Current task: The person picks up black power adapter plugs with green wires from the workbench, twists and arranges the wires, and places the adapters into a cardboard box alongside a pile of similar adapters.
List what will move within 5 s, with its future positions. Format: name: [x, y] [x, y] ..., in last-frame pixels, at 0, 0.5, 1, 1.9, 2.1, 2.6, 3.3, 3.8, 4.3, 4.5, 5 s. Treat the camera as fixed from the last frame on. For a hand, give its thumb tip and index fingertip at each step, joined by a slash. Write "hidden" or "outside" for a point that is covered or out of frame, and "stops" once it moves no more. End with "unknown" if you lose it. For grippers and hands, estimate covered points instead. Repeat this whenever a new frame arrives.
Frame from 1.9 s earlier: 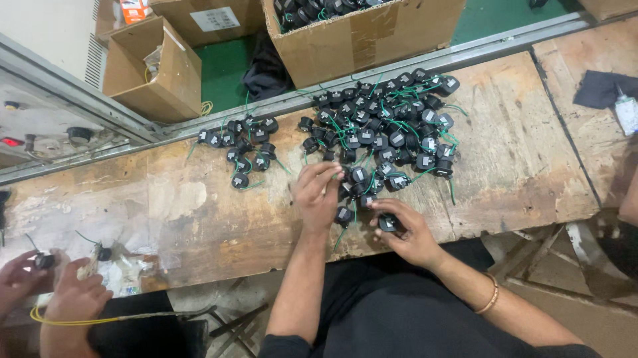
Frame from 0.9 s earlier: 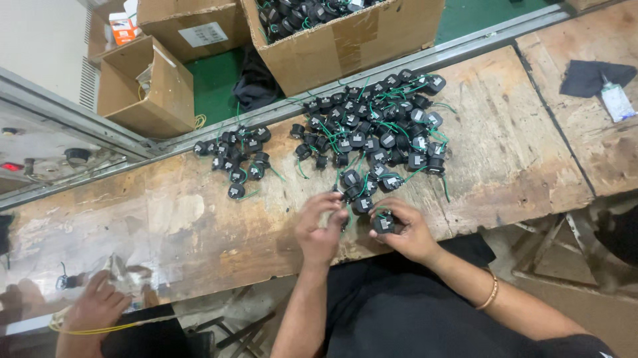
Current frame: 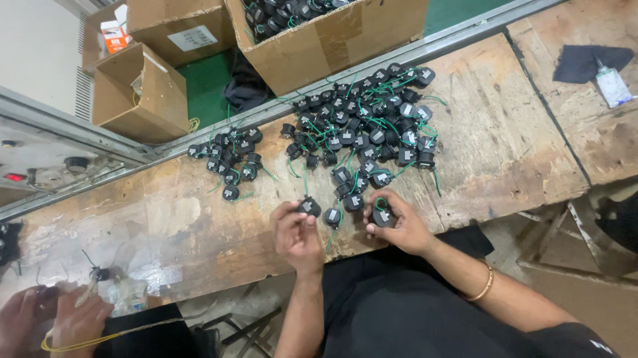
black adapter with green wire: [384, 215] [376, 218] [383, 229] hidden hidden [376, 223] hidden hidden hidden hidden [371, 231]
black adapter with green wire: [309, 208] [337, 220] [364, 232] [375, 225] [377, 221] [394, 219] [391, 229] [388, 236] [389, 237] [396, 227] [396, 219]
black adapter with green wire: [332, 217] [332, 217] [332, 217] [332, 217] [332, 215] [308, 208] [373, 228] [370, 228] [368, 231] [377, 224] [382, 212]
black adapter with wire: [344, 191] [344, 191] [344, 191] [344, 191] [344, 191] [344, 191] [344, 191] [344, 191] [344, 191] [285, 201] [322, 214]
left hand: [318, 209]/[310, 208] [368, 223]/[363, 219] [354, 222]/[354, 214] [319, 232]/[326, 221] [322, 233]/[323, 220] [318, 213]/[306, 199] [361, 227]/[359, 217] [359, 238]/[360, 230] [322, 211]/[313, 210] [312, 210]/[294, 194] [352, 223]/[349, 218]
right hand: [367, 230]/[366, 202] [364, 236]/[358, 207] [371, 245]/[361, 224] [383, 237]/[370, 217] [386, 235]/[373, 216] [383, 237]/[381, 218] [368, 247]/[362, 220] [369, 242]/[363, 219] [369, 243]/[367, 221] [373, 241]/[367, 220] [381, 230]/[370, 204]

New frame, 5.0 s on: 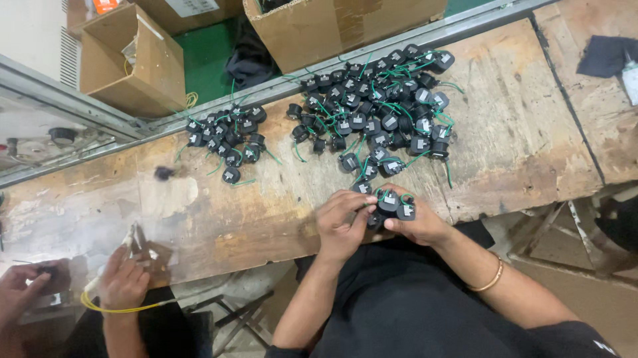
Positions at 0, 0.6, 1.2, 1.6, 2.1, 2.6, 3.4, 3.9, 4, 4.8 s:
black adapter with green wire: [406, 210] [410, 210] [419, 182] [416, 199] [414, 206] [412, 200] [412, 201] [405, 203] [401, 207] [398, 210]
black adapter with green wire: [389, 202] [391, 203] [398, 187] [403, 187] [400, 194] [395, 188] [394, 185] [381, 187] [375, 189] [383, 192]
black adapter with wire: [333, 202] [378, 220] [399, 199] hidden hidden hidden hidden hidden hidden hidden
black adapter with green wire: [362, 188] [362, 188] [333, 193] [384, 210] [378, 216] [382, 220] [378, 219] [367, 221] [362, 223] hidden
black adapter with green wire: [348, 163] [348, 163] [348, 163] [348, 163] [348, 163] [345, 170] [349, 172] [357, 204] [377, 212] [376, 207]
left hand: [357, 211]/[355, 206] [364, 202]/[351, 201] [348, 196]/[341, 183] [365, 201]/[359, 190] [367, 197]/[356, 192] [344, 180]/[342, 164] [347, 194]/[349, 178] [340, 192]/[338, 184] [352, 195]/[352, 188] [370, 199]/[360, 198]
right hand: [387, 220]/[375, 192] [384, 224]/[378, 198] [414, 189]/[401, 166] [392, 210]/[388, 179] [388, 217]/[387, 186] [397, 208]/[380, 175] [399, 208]/[380, 175] [394, 212]/[372, 176] [391, 218]/[370, 179] [372, 222]/[376, 177]

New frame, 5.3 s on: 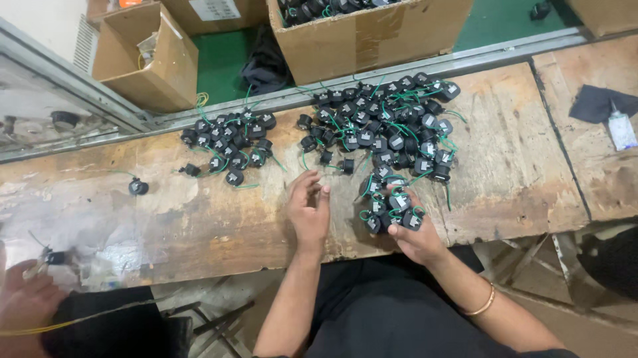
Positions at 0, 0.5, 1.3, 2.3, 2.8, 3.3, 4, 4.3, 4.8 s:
black adapter with green wire: [412, 220] [420, 53] hidden hidden hidden hidden hidden hidden hidden
black adapter with green wire: [346, 166] [346, 166] [346, 166] [385, 236] [381, 228] [378, 232] [383, 223] [387, 219] [383, 224]
left hand: [335, 189]/[326, 179] [344, 185]/[337, 177] [341, 184]/[331, 173] [384, 216]/[380, 209] [379, 224]/[382, 219] [368, 200]/[357, 198] [352, 201]/[347, 188] [355, 213]/[356, 206] [377, 221]/[378, 212]
right hand: [390, 228]/[388, 186] [405, 72]/[407, 32] [365, 228]/[353, 212] [360, 241]/[361, 225] [363, 241]/[363, 224] [367, 240]/[368, 225] [368, 232]/[368, 209] [366, 227]/[369, 195] [365, 236]/[362, 216]

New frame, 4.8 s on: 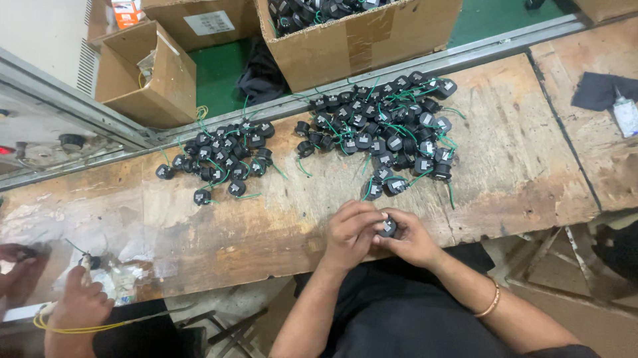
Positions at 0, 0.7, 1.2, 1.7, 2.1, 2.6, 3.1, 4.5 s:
black adapter with green wire: [258, 167] [258, 167] [258, 167] [258, 167] [259, 168] [327, 199] [394, 230] [395, 238]
left hand: [381, 223]/[382, 214] [342, 190]/[332, 187] [299, 172]/[282, 166] [278, 168]/[269, 163] [269, 163]/[266, 158] [375, 205]/[372, 203] [390, 233]/[385, 224] [371, 209]/[371, 203]

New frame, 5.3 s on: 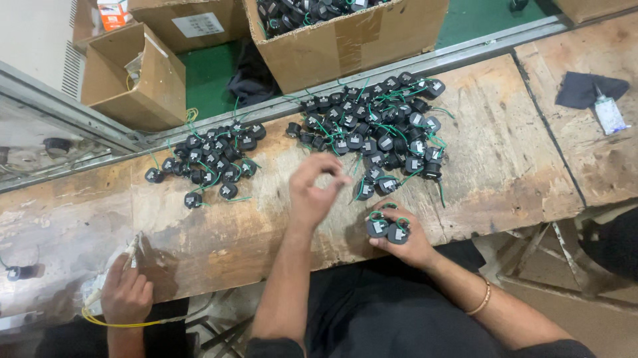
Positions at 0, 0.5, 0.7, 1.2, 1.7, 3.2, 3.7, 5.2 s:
black adapter with green wire: [398, 233] [407, 230] [410, 225] [413, 222] [414, 221] [408, 222] [412, 221] [411, 216]
black adapter with green wire: [293, 130] [300, 144] [306, 148] [340, 168] [340, 168] [340, 168] [346, 167] [373, 221]
black adapter with wire: hidden hidden [288, 171] [283, 173] [297, 167] [376, 223] [376, 227] hidden
left hand: [346, 167]/[337, 157] [295, 148]/[294, 128] [310, 164]/[302, 137] [291, 172]/[283, 141] [300, 161]/[287, 144] [378, 209]/[369, 204] [346, 181]/[354, 165] [377, 206]/[373, 195]
right hand: [365, 241]/[365, 218] [375, 239]/[367, 217] [384, 230]/[372, 209] [391, 227]/[378, 207] [391, 225]/[378, 204] [379, 222]/[377, 199] [384, 228]/[379, 203] [387, 225]/[387, 187]

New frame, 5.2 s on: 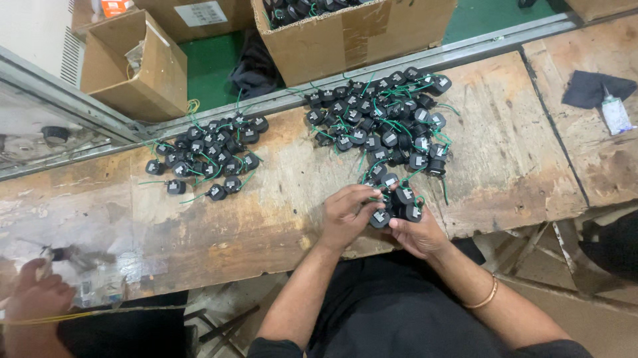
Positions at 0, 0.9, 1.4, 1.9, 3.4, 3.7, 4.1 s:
black adapter with green wire: [413, 213] [407, 221] [423, 195] [418, 217] [406, 216] [404, 216] [393, 222]
black adapter with green wire: [380, 217] [381, 213] [406, 209] [392, 232] hidden hidden hidden
black adapter with green wire: [366, 185] [366, 185] [366, 185] [365, 186] [384, 212] [386, 209] [377, 212]
left hand: [379, 202]/[376, 191] [375, 201]/[364, 199] [353, 188]/[365, 172] [358, 187]/[356, 174] [371, 211]/[376, 199] [379, 220]/[376, 210] [377, 203]/[366, 204]
right hand: [389, 221]/[390, 183] [379, 216]/[393, 191] [413, 205]/[406, 173] [396, 222]/[390, 189] [377, 222]/[386, 181] [374, 217]/[388, 181] [370, 224]/[383, 186]

